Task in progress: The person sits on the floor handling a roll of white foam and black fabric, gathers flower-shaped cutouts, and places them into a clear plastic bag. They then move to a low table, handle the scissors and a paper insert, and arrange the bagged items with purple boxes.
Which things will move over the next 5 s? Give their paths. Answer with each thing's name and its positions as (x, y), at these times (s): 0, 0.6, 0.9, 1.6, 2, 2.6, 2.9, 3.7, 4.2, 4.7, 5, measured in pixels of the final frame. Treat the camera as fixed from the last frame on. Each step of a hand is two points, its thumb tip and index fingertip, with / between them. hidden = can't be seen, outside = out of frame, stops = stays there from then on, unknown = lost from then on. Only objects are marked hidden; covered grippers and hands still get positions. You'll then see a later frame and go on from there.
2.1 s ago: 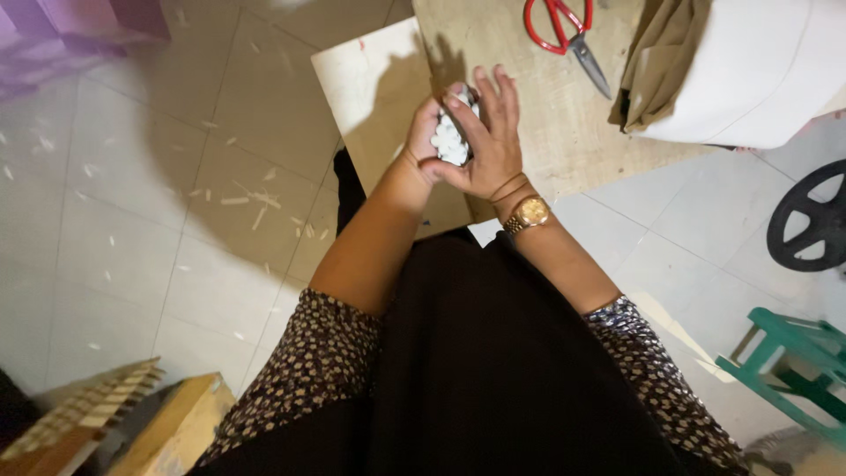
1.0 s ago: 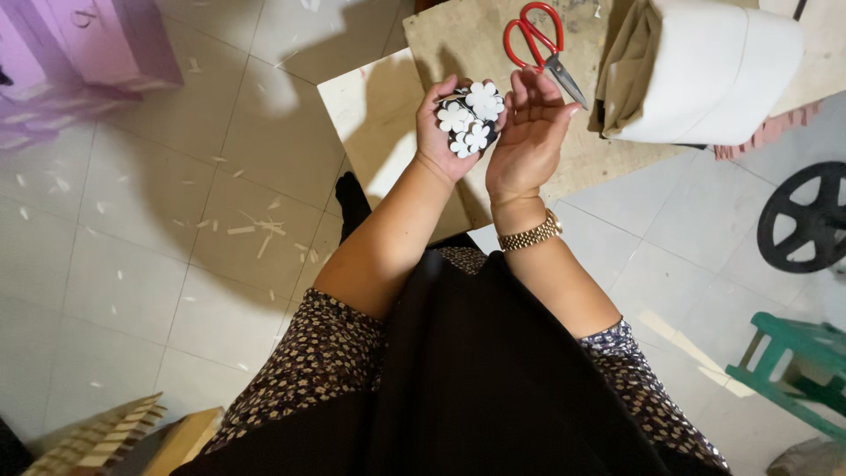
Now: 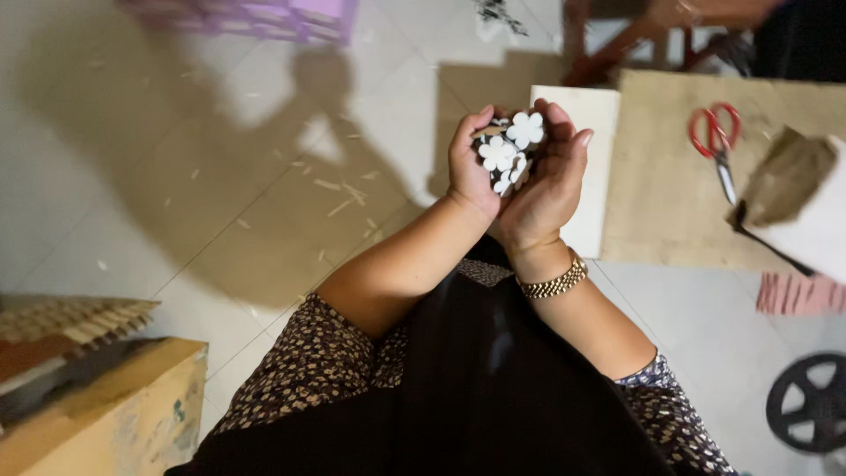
bunch of black and white flower cutouts: (509, 149) (204, 137) (99, 118) outside outside outside outside outside outside outside outside
left hand: (483, 108)/(500, 117) (161, 120)/(181, 112) (62, 120)/(73, 103) outside outside outside outside outside outside outside outside
right hand: (593, 137)/(547, 107) (225, 53)/(175, 64) (75, 21)/(34, 49) outside outside outside outside outside outside outside outside

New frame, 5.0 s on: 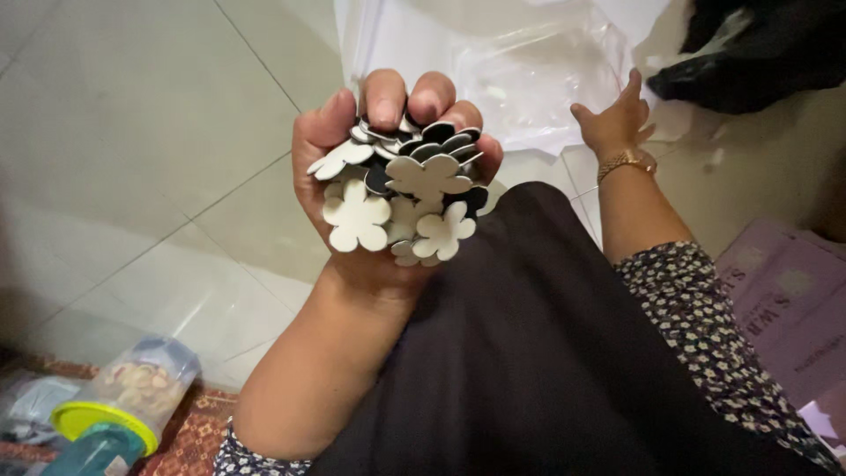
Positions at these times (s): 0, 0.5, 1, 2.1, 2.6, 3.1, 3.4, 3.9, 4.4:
bunch of black and white flower cutouts: (402, 189) (423, 238) hidden hidden hidden hidden hidden hidden hidden
clear zip bag with red strip: (545, 77) (610, 76) (675, 158) (724, 2) (724, 2) hidden hidden hidden hidden
left hand: (347, 108)/(380, 154) (330, 123)/(387, 189) unknown
right hand: (575, 109)/(636, 72) (666, 136)/(668, 134) (707, 248)/(731, 231) unknown

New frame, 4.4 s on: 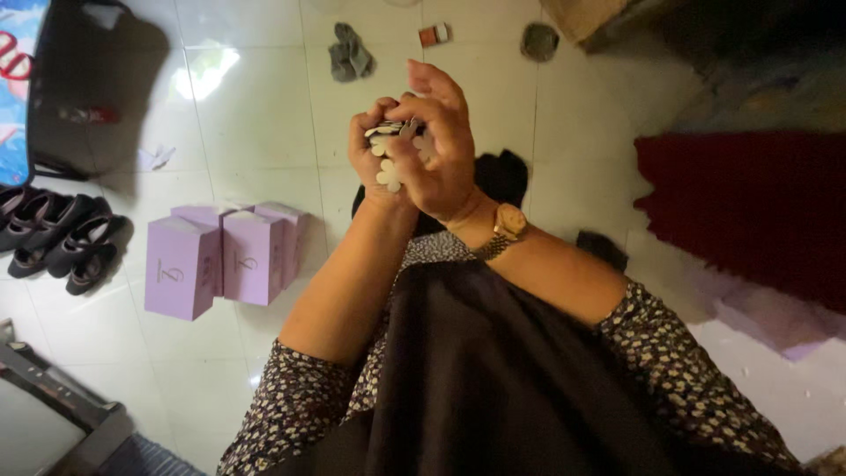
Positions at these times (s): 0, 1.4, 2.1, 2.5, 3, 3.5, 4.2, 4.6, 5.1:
bunch of black and white flower cutouts: (395, 152) outside outside outside outside (369, 7) (393, 73) (406, 99) (380, 72)
translucent plastic bag with handles: hidden outside outside outside outside (379, 62) (414, 48) (406, 52) (386, 48)
left hand: (370, 111)/(384, 113) outside outside outside outside outside (392, 47)/(396, 54) (418, 103)/(421, 105) (374, 58)/(369, 51)
right hand: (402, 139)/(401, 116) outside outside outside (369, 36)/(355, 15) (372, 48)/(362, 35) (401, 97)/(399, 98) (400, 98)/(400, 98) (400, 67)/(397, 64)

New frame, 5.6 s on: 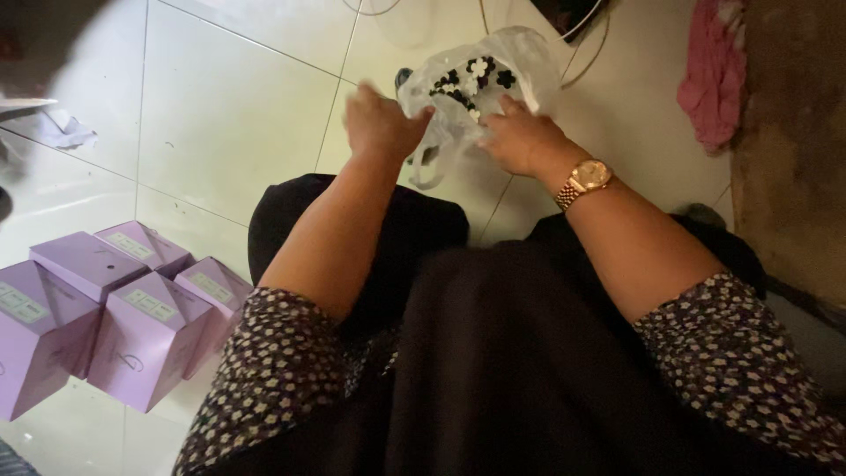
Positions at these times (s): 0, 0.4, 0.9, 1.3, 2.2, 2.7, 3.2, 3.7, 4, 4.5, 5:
translucent plastic bag with handles: (476, 95) (476, 97) (488, 78) (468, 115) (520, 70) (464, 99) (385, 65) (458, 28) (542, 15) (512, 13) outside
left hand: (429, 117)/(382, 83) (407, 145)/(398, 139) (400, 27)/(392, 29) (481, 55)/(506, 55) (497, 11)/(497, 29) outside/(430, 11) outside (435, 10)/outside (496, 63)/(464, 18) (410, 140)/(340, 82) (382, 194)/(315, 180)
right hand: (479, 142)/(479, 119) (557, 72)/(561, 27) (521, 84)/(545, 78) (485, 82)/(484, 67) (519, 39)/(514, 28) (499, 60)/(509, 53) (440, 157)/(453, 153) (503, 34)/(514, 32) outside (459, 46)/outside (283, 81)/outside

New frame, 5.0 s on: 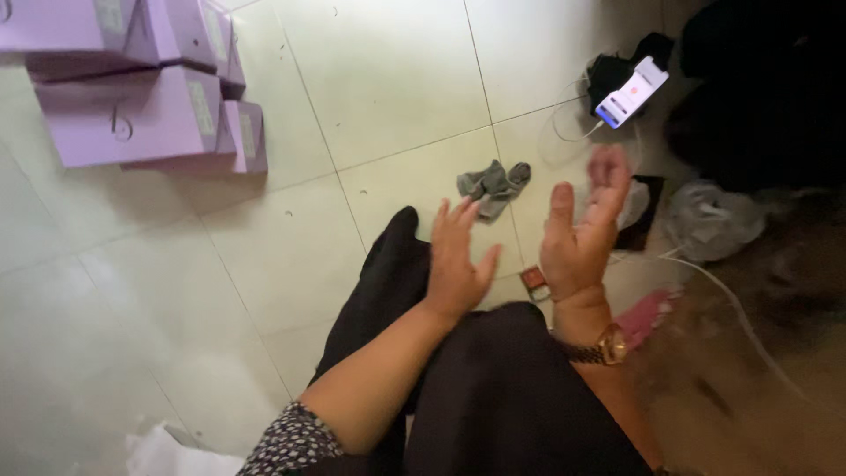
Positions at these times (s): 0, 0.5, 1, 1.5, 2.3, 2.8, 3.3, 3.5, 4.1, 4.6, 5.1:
left hand: (494, 250)/(474, 207) (345, 353)/(307, 327) outside outside outside outside outside outside outside outside outside
right hand: (560, 188)/(612, 150) (421, 378)/(440, 299) outside outside outside outside outside outside outside outside outside

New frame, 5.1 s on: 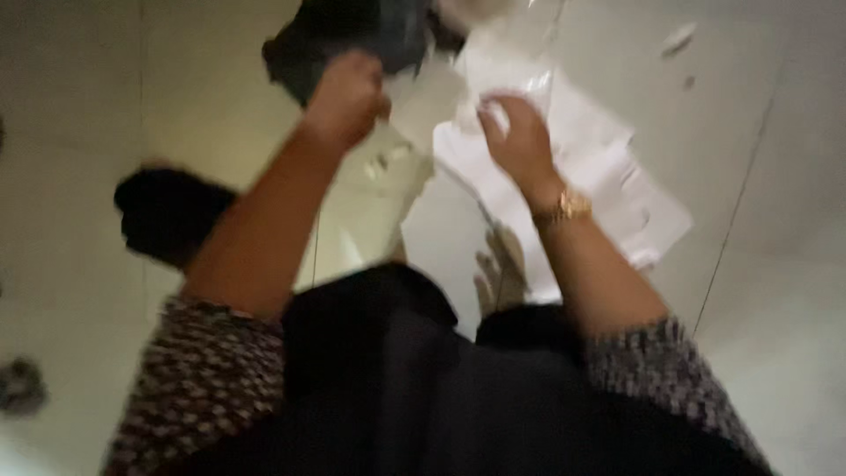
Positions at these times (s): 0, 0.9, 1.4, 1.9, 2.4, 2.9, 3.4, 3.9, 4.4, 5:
black plastic bag: (350, 42) (392, 151) (451, 139) (422, 117) (394, 97) (388, 107) (342, 90) (335, 109) (331, 105) (334, 123)
stack of white paper sheets: (555, 198) (555, 198) (555, 198) (555, 198) (555, 198) (555, 198) (555, 198) (555, 198) (499, 200) (500, 205)
left hand: (379, 113)/(385, 113) (335, 155)/(335, 113) (382, 152)/(397, 134) unknown
right hand: (475, 109)/(481, 93) (446, 153)/(454, 151) (546, 126)/(542, 120) (581, 180)/(624, 155) (546, 192)/(619, 142) (563, 194)/(606, 169) (520, 208)/(586, 152) (483, 197)/(472, 176) (558, 176)/(576, 173) (572, 219)/(593, 201)

